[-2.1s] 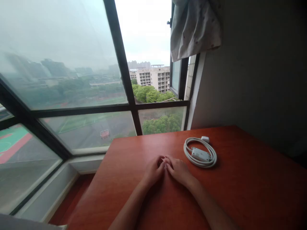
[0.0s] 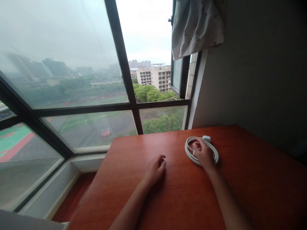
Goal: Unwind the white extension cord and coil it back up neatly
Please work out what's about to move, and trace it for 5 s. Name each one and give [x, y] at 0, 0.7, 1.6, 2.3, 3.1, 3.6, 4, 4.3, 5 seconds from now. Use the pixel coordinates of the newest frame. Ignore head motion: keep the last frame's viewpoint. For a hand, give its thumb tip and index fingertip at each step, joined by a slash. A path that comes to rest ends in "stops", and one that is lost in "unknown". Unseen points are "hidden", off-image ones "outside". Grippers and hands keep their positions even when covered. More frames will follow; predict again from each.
white extension cord: [201, 151] [188, 154] [168, 174] [166, 173] [181, 164] [174, 158] [177, 156] [178, 160] [183, 160]
left hand: [165, 162]/[166, 158] [162, 159]/[163, 155] [154, 160]/[155, 159] [152, 156]/[152, 154] [153, 158]/[153, 159] [151, 149]/[153, 143] [168, 175]/[171, 174] [162, 186]/[164, 190] [168, 191]/[174, 200]
right hand: [195, 144]/[193, 139] [201, 151]/[198, 146] [175, 162]/[171, 154] [163, 181]/[158, 166] [224, 139]/[212, 133] [217, 137]/[209, 135] [205, 139]/[201, 137] [203, 140]/[199, 137] [205, 144]/[202, 135]

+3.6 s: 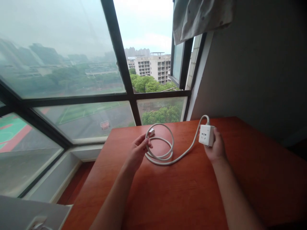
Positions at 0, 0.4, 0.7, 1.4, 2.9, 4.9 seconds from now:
white extension cord: [172, 148] [175, 146] [175, 150] [181, 150] [181, 150] [175, 162]
left hand: [149, 139]/[150, 134] [165, 164]/[168, 163] [159, 174]/[161, 178] [165, 178]/[170, 186] [161, 168]/[174, 168] [162, 153]/[167, 145]
right hand: [215, 128]/[208, 126] [203, 130]/[199, 128] [201, 131]/[197, 129] [203, 135]/[200, 126] [182, 141]/[184, 132] [160, 180]/[160, 175]

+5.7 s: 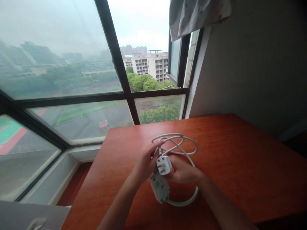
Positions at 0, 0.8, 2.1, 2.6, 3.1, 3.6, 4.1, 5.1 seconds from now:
white extension cord: [170, 163] [168, 162] [160, 161] [170, 157] [165, 158] [163, 157] [173, 156] [169, 153]
left hand: [159, 152]/[164, 143] [160, 151]/[162, 140] [145, 147]/[147, 138] [153, 145]/[157, 138] [149, 145]/[152, 142] [149, 142]/[153, 139] [161, 156]/[167, 146] [151, 145]/[158, 136]
right hand: [162, 175]/[159, 176] [169, 159]/[163, 153] [173, 147]/[168, 139] [163, 166]/[154, 165] [168, 167]/[156, 163] [164, 170]/[158, 162] [166, 167]/[166, 163] [165, 168]/[163, 166]

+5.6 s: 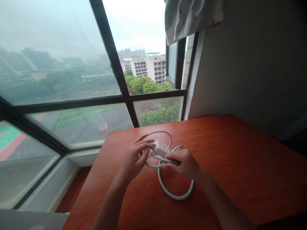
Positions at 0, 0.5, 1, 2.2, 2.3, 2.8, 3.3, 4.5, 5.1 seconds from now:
left hand: [150, 148]/[156, 148] [147, 149]/[149, 145] [160, 151]/[160, 149] [166, 156]/[160, 140] [168, 157]/[161, 140] [165, 159]/[163, 146] [163, 162]/[158, 145] [159, 156]/[161, 160] [159, 156]/[153, 171]
right hand: [164, 167]/[164, 163] [170, 153]/[169, 153] [168, 154]/[168, 154] [168, 159]/[164, 157] [167, 159]/[164, 159] [171, 153]/[168, 154] [181, 140]/[179, 143] [172, 154]/[169, 154] [177, 148]/[176, 153]

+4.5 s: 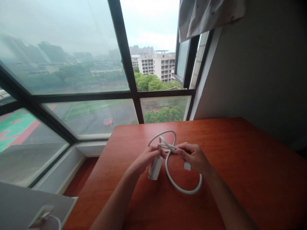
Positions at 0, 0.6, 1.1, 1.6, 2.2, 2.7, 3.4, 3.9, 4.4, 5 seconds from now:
white extension cord: [169, 155] [170, 156] [169, 159] [161, 151] [163, 136] [163, 133] [161, 137] [171, 147] [179, 146] [172, 150]
left hand: [164, 153]/[166, 157] [164, 153]/[157, 167] [158, 155]/[149, 166] [132, 156]/[124, 163] [128, 147]/[126, 151] [131, 144]/[132, 146] [130, 139]/[130, 143] [115, 136]/[115, 138] [112, 132]/[112, 131] [121, 134]/[122, 133]
right hand: [177, 151]/[174, 152] [183, 147]/[181, 151] [190, 154]/[189, 154] [236, 146]/[234, 145] [246, 151]/[248, 149] [228, 153]/[220, 148] [171, 146]/[166, 145] [225, 159]/[220, 161] [230, 161]/[226, 163] [201, 181]/[203, 186]

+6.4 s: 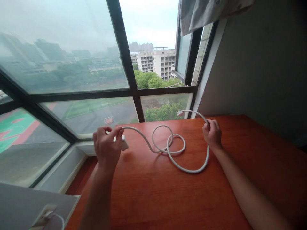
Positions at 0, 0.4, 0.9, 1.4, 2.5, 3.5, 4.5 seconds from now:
white extension cord: [169, 147] [171, 143] [175, 147] [170, 144] [172, 148] [173, 150] [177, 152]
left hand: [123, 131]/[123, 128] [143, 122]/[142, 116] [176, 131]/[174, 137] [166, 127]/[166, 124] [170, 128]/[170, 133] [159, 132]/[163, 130] [167, 139]/[169, 139]
right hand: [205, 125]/[204, 122] [207, 129]/[204, 124] [180, 126]/[173, 122] [174, 138]/[171, 129] [180, 131]/[174, 124] [182, 141]/[174, 134] [189, 142]/[179, 142]

